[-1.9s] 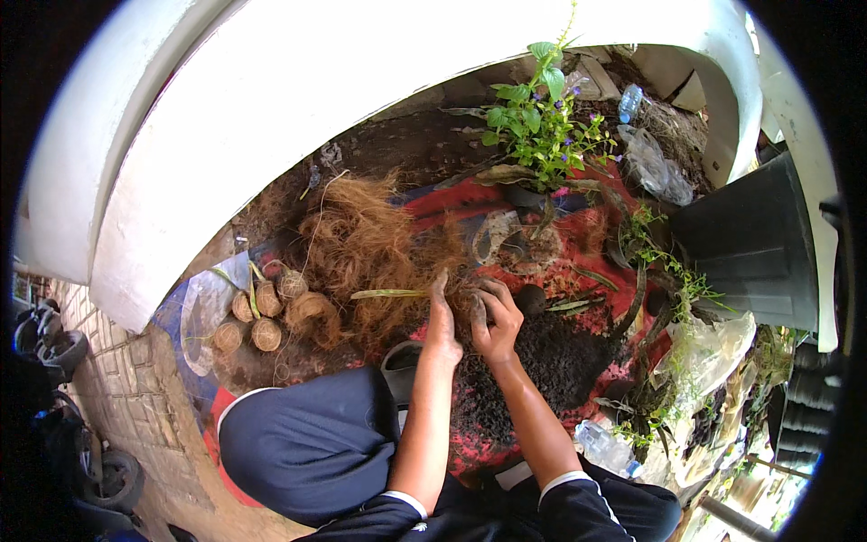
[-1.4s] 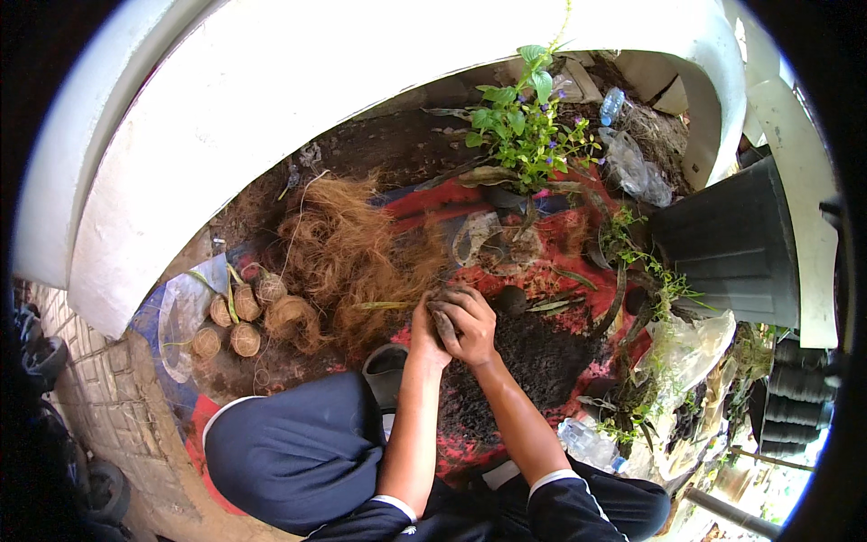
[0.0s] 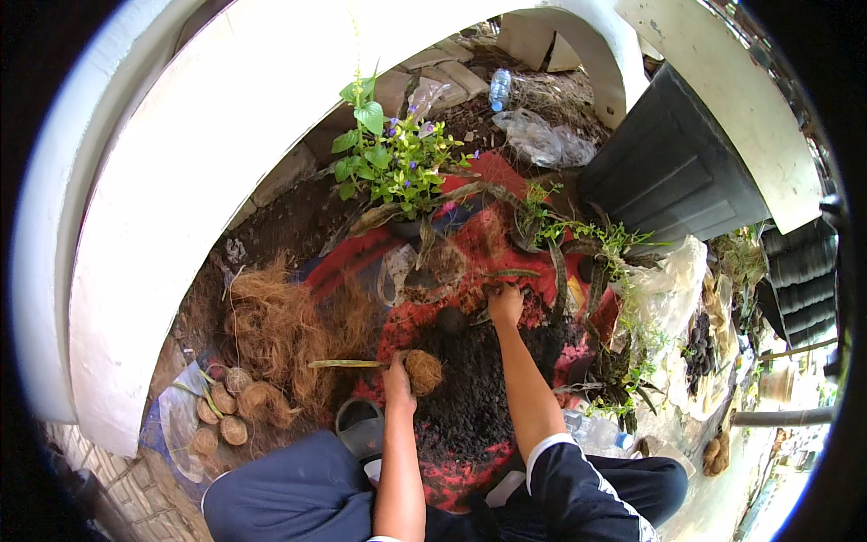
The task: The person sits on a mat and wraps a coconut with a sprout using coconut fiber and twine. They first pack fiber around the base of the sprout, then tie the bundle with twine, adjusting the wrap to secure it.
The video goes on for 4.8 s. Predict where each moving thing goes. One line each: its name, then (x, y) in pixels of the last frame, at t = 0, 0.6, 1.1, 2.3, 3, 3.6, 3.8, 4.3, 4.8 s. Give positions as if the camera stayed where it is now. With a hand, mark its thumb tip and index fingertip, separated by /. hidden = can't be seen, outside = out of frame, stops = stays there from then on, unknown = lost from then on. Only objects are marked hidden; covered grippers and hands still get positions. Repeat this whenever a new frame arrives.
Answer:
fiber-wrapped ball with green sprout: (420, 371) (433, 373) (413, 369) (387, 366) (368, 368) stops
length of tan twine: hidden hidden hidden (436, 307) (427, 344) (434, 312) (456, 323) (425, 318) (422, 308)
left hand: (397, 350)/(408, 350) (415, 351)/(419, 355) (390, 347)/(407, 344) (385, 346)/(365, 348) (422, 334)/(433, 340) (436, 298)/(443, 300) (449, 330)/(457, 334) (427, 314)/(431, 313) (430, 306)/(433, 305)
right hand: (487, 295)/(501, 285) (473, 291)/(489, 291) (504, 295)/(510, 288) (440, 315)/(440, 312) (438, 336)/(430, 327) (465, 291)/(466, 279) (488, 265)/(498, 256) (494, 247)/(493, 234) (500, 245)/(504, 245)

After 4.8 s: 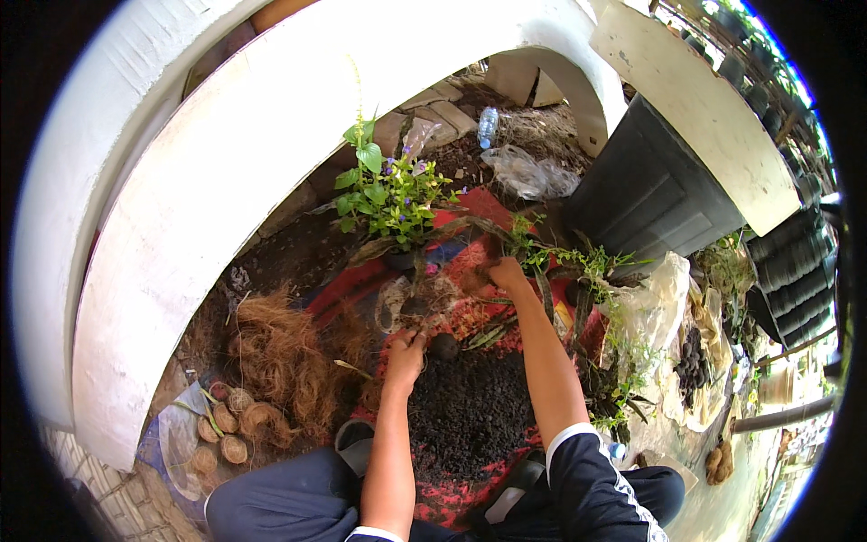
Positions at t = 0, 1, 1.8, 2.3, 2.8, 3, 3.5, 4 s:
length of tan twine: (417, 333) (389, 344) (437, 376) (430, 383) (423, 384) (421, 383) (428, 385) (423, 396)
small tuft of coconut fiber: (477, 278) (355, 275) hidden hidden hidden hidden hidden hidden
left hand: (424, 330)/(428, 331) (392, 335)/(402, 337) (455, 316)/(457, 322) (444, 313)/(453, 323) (457, 330)/(447, 325) (438, 310)/(431, 308) (441, 332)/(446, 333) (429, 357)/(433, 364)
right hand: (489, 275)/(494, 274) (365, 287)/(362, 265) (454, 331)/(439, 327) (447, 345)/(449, 321) (434, 368)/(432, 357) (428, 374)/(419, 367) (438, 366)/(428, 362) (459, 335)/(452, 332)

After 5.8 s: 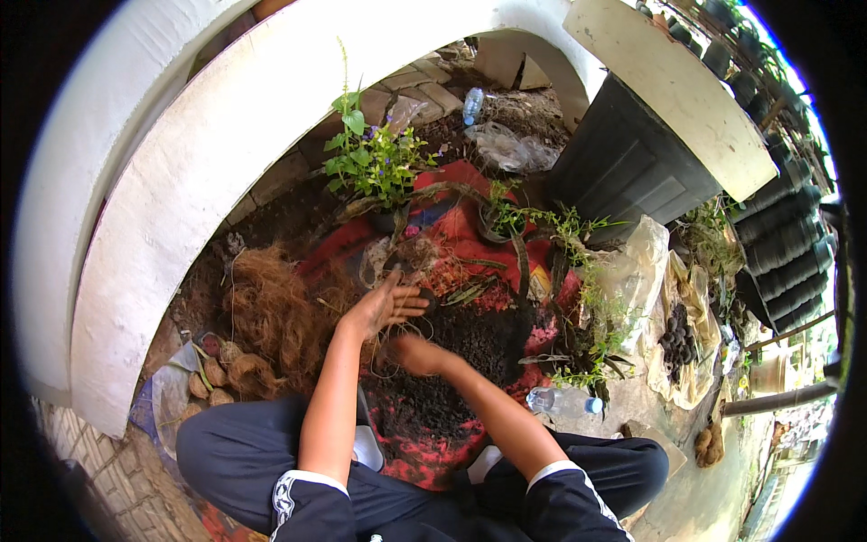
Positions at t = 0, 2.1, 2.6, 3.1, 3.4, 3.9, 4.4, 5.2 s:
left hand: (401, 277)/(413, 290) (409, 299)/(414, 300) (408, 283)/(415, 286) (416, 307)/(417, 310) (424, 295)/(431, 303) (420, 288)/(428, 299) (424, 321)/(416, 334) (353, 331)/(346, 333)
right hand: (397, 343)/(390, 339) (401, 333)/(398, 330) (413, 334)/(403, 340) (440, 291)/(430, 286) (415, 324)/(402, 324) (416, 351)/(408, 352) (420, 300)/(404, 319) (547, 260)/(537, 260)

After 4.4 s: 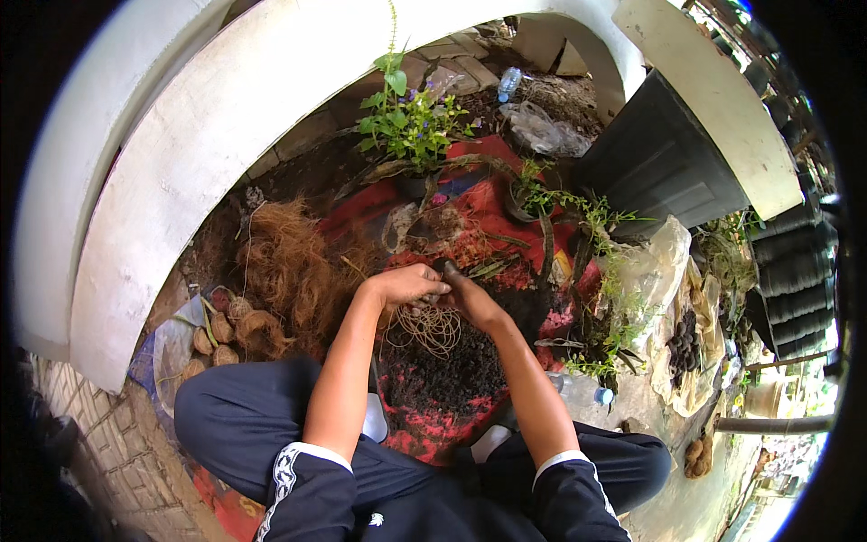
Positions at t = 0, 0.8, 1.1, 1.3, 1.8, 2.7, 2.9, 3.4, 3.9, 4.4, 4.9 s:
fiber-wrapped ball with green sprout: (381, 314) (377, 311) (379, 308) (371, 303) (384, 275) (395, 273) (420, 266) (395, 265) (407, 281) (385, 291) (378, 290)
length of tan twine: (427, 325) (429, 319) (431, 318) (429, 320) (426, 332) (439, 340) (411, 402) stops
left hand: (448, 290)/(438, 303) (370, 294)/(363, 296) (380, 285)/(373, 284) (380, 279)/(375, 278) (374, 222)/(374, 222) (351, 181)/(352, 193) (379, 189)/(383, 193) (350, 220)/(365, 220) (370, 253)/(393, 238) (345, 256)/(380, 243) (348, 265)/(371, 248)
right hand: (445, 269)/(426, 287) (576, 244)/(567, 243) (527, 250)/(513, 244) (475, 272)/(465, 272) (410, 291)/(402, 299) (473, 237)/(435, 217) (462, 239)/(414, 210) (479, 234)/(436, 204) (400, 284)/(404, 241) (436, 265)/(414, 224) (400, 295)/(402, 256)

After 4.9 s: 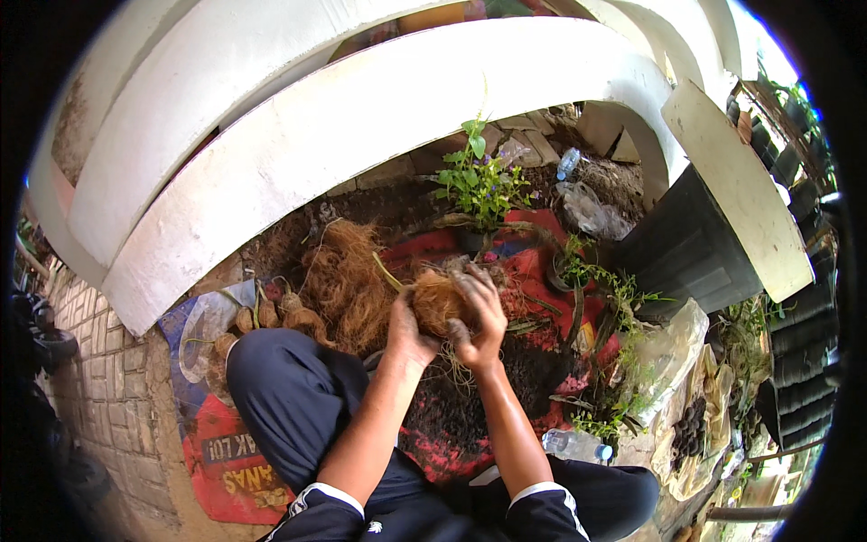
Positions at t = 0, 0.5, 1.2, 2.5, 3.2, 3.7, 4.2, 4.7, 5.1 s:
fiber-wrapped ball with green sprout: (438, 304) (444, 317) (437, 322) (427, 331) (438, 335) (435, 329) (409, 312) (430, 336) (447, 328)
length of tan twine: (454, 367) (454, 367) (454, 367) (468, 359) (481, 364) (482, 361) (470, 347) (476, 363) (474, 367)
left hand: (413, 284)/(435, 274) (427, 286)/(449, 283) (416, 281)/(442, 282) (418, 300)/(438, 297) (448, 325)/(458, 306) (436, 307)/(436, 303) (390, 282)/(407, 284) (422, 294)/(435, 301) (437, 299)/(449, 306)
right hand: (454, 312)/(462, 282) (435, 326)/(447, 293) (424, 337)/(428, 303) (579, 273)/(585, 260) (472, 315)/(476, 279) (471, 314)/(470, 313) (415, 374)/(409, 382) (478, 301)/(470, 310) (469, 298)/(457, 296)

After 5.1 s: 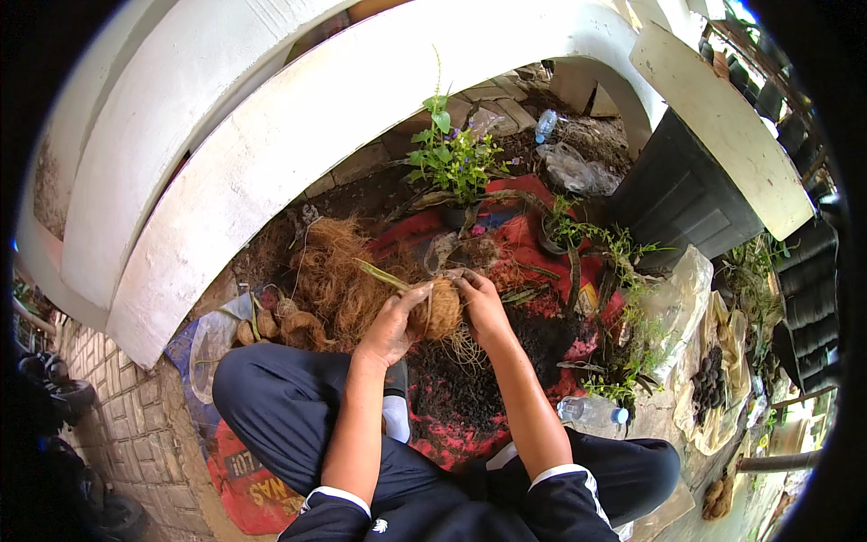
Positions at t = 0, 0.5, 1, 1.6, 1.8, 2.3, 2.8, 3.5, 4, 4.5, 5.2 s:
fiber-wrapped ball with green sprout: (433, 309) (427, 315) (429, 324) (425, 323) (422, 325) (423, 321) (428, 322) (408, 293) (407, 296) (412, 300) (422, 308)
left hand: (418, 281)/(434, 286) (413, 280)/(425, 277) (410, 288)/(434, 282) (406, 287)/(416, 273) (405, 288)/(414, 278) (408, 284)/(420, 280) (413, 284)/(415, 292) (382, 269)/(405, 271) (375, 277)/(411, 274) (388, 278)/(424, 281) (398, 276)/(432, 279)
right hand: (453, 275)/(442, 275) (454, 276)/(451, 283) (436, 292)/(444, 289) (432, 296)/(434, 279) (430, 299)/(429, 292) (457, 272)/(456, 271) (437, 296)/(432, 286) (440, 338)/(429, 334) (432, 343)/(421, 347) (445, 324)/(439, 334) (463, 289)/(451, 296)

